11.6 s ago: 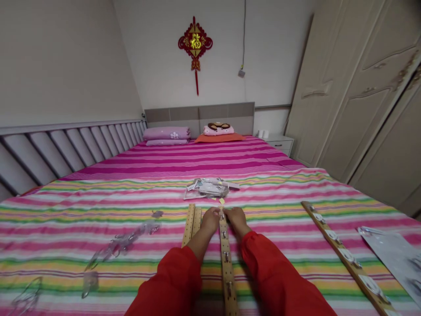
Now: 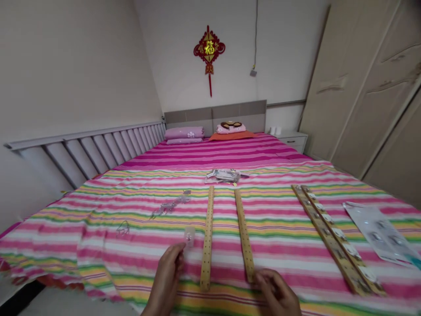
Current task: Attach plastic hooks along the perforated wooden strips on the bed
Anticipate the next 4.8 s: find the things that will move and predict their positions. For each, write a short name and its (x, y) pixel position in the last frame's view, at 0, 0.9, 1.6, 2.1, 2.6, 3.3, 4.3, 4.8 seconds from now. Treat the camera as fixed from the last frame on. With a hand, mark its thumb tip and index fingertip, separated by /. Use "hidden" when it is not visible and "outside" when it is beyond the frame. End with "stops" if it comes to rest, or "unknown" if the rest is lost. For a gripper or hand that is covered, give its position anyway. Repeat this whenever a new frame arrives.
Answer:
clear adhesive hook: (189, 236) (251, 281) (251, 254) (247, 229) (239, 200) (237, 193) stops
left hand: (184, 243)/(181, 250) (245, 288)/(242, 290) (238, 253)/(235, 262) (245, 230)/(241, 233) (237, 198)/(236, 200) unknown
right hand: (256, 276)/(255, 273) (258, 268)/(249, 264) (262, 246)/(261, 254) (249, 220)/(252, 228) (242, 193)/(244, 195) (240, 188)/(240, 190) (242, 188)/(243, 193) (249, 200)/(249, 207)

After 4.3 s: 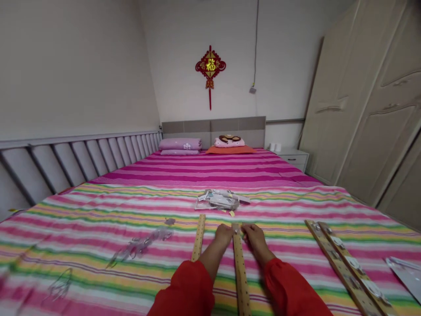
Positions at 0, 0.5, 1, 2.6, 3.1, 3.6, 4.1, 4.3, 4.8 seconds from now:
clear adhesive hook: (170, 221) hidden hidden (177, 255) (180, 260) (179, 272) (178, 275) (178, 278) (180, 282)
left hand: (232, 230)/(233, 233) (172, 224)/(174, 223) (171, 219)/(169, 223) (166, 251)/(168, 248) (165, 263)/(166, 274) (164, 283)/(166, 274) (165, 286)/(161, 289) (166, 293)/(162, 292) (160, 308)/(164, 298)
right hand: (242, 223)/(244, 229) (253, 247)/(253, 256) (252, 247)/(253, 256) (180, 287)/(160, 276) (172, 273)/(175, 270) (168, 286)/(169, 279) (167, 296)/(174, 282) (169, 293)/(175, 288) (168, 298)/(176, 291)

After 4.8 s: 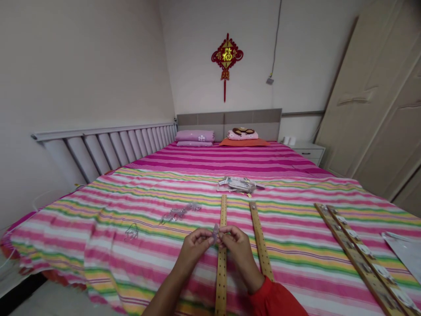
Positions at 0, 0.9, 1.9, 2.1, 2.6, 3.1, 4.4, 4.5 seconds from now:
clear adhesive hook: (216, 233) (214, 234) (211, 233) (210, 232) (209, 230) (206, 231) (225, 233) (225, 233)
left hand: (213, 238)/(212, 236) (210, 234)/(211, 236) (208, 231)/(207, 236) (207, 230)/(206, 236) (207, 232)/(206, 238) (203, 231)/(202, 237) (184, 231)/(183, 227) (183, 231)/(181, 230)
right hand: (218, 232)/(220, 232) (213, 236)/(214, 231) (212, 234)/(214, 240) (211, 234)/(214, 240) (210, 238)/(207, 237) (209, 234)/(208, 235) (232, 235)/(232, 243) (232, 235)/(233, 244)

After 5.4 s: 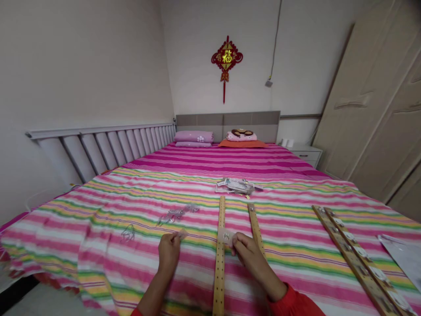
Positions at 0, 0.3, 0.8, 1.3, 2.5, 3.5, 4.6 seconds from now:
clear adhesive hook: (226, 236) (226, 236) (235, 240) (248, 248) (266, 265) (257, 256) (255, 220)
left hand: (178, 235)/(181, 235) (174, 232)/(173, 224) (217, 235)/(218, 236) (235, 245)/(237, 240) (267, 268)/(262, 261) (255, 250)/(253, 254) (255, 217)/(251, 220)
right hand: (233, 240)/(233, 249) (236, 242)/(237, 253) (254, 255)/(241, 244) (262, 254)/(261, 264) (274, 273)/(272, 288) (277, 269)/(272, 282) (260, 217)/(263, 223)

